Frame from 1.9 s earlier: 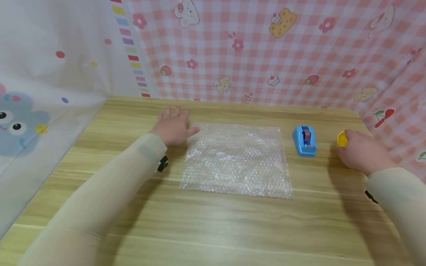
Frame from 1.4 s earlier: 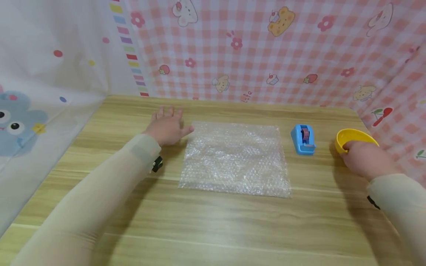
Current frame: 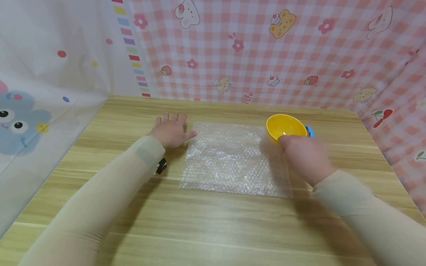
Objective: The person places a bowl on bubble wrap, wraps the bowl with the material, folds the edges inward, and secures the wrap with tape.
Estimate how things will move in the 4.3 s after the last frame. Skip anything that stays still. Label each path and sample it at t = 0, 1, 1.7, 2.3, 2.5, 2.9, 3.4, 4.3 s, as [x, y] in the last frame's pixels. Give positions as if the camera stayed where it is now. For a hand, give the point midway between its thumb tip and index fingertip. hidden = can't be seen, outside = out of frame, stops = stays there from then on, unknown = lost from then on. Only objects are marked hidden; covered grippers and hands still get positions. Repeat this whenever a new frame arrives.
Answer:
yellow plastic bowl: [287, 130] [234, 147] stops
left hand: [191, 124] [195, 131] [199, 135] [205, 130] [210, 129] [215, 133] [220, 138] [220, 147]
right hand: [282, 150] [237, 165] stops

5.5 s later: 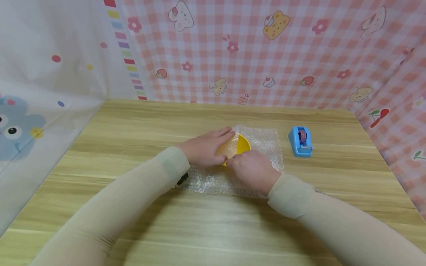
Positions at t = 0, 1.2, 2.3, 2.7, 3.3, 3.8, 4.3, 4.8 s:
right hand: [233, 168] [264, 137] [267, 138] [266, 137] [267, 135] [272, 127] [269, 130] [261, 136]

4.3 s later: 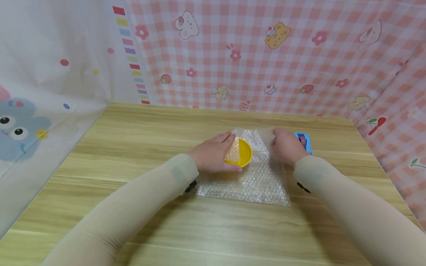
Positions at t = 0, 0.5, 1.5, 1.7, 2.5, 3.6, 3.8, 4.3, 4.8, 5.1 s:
right hand: [269, 135] [262, 141] [244, 146] [240, 147] [234, 158] [240, 152] [242, 151] [242, 152] [242, 153] [244, 155]

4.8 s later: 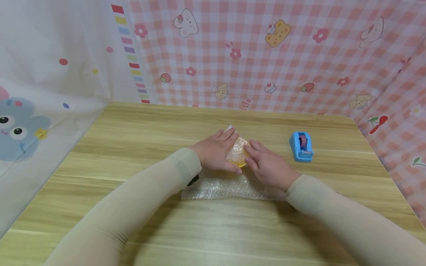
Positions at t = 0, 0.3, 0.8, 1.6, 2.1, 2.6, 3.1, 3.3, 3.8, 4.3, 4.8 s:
right hand: [242, 152] [244, 154] [250, 157] [260, 167] [267, 174] [272, 178] [274, 176] [273, 174] [271, 165] [267, 155] [259, 148]

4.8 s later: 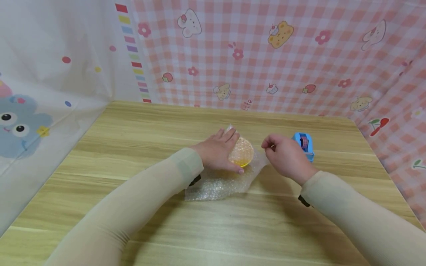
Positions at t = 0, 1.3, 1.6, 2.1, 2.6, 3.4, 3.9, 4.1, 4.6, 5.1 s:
yellow plastic bowl: [238, 154] [238, 154] [238, 154] [238, 154] [230, 156] [229, 154] [229, 153] stops
clear bubble wrap sheet: [232, 168] [226, 167] [226, 168] [225, 168] [223, 168] [220, 167] [219, 167] [219, 166] [218, 163] [218, 160]
left hand: [239, 150] [236, 151] [236, 150] [235, 149] [234, 150] [222, 151] [222, 151] [221, 149] [215, 148] [209, 149]
right hand: [261, 148] [243, 146] [241, 145] [237, 149] [229, 149] [225, 147] [221, 144] stops

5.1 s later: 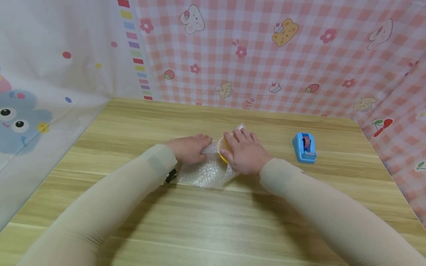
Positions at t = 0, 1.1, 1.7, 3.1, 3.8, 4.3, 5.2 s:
yellow plastic bowl: [233, 150] hidden hidden hidden hidden hidden [244, 145]
clear bubble wrap sheet: [220, 159] [222, 153] [224, 151] [229, 148] [230, 148] [231, 148] [234, 148]
left hand: [210, 147] [202, 151] [203, 147] [196, 150] [200, 140] [205, 135] [219, 130]

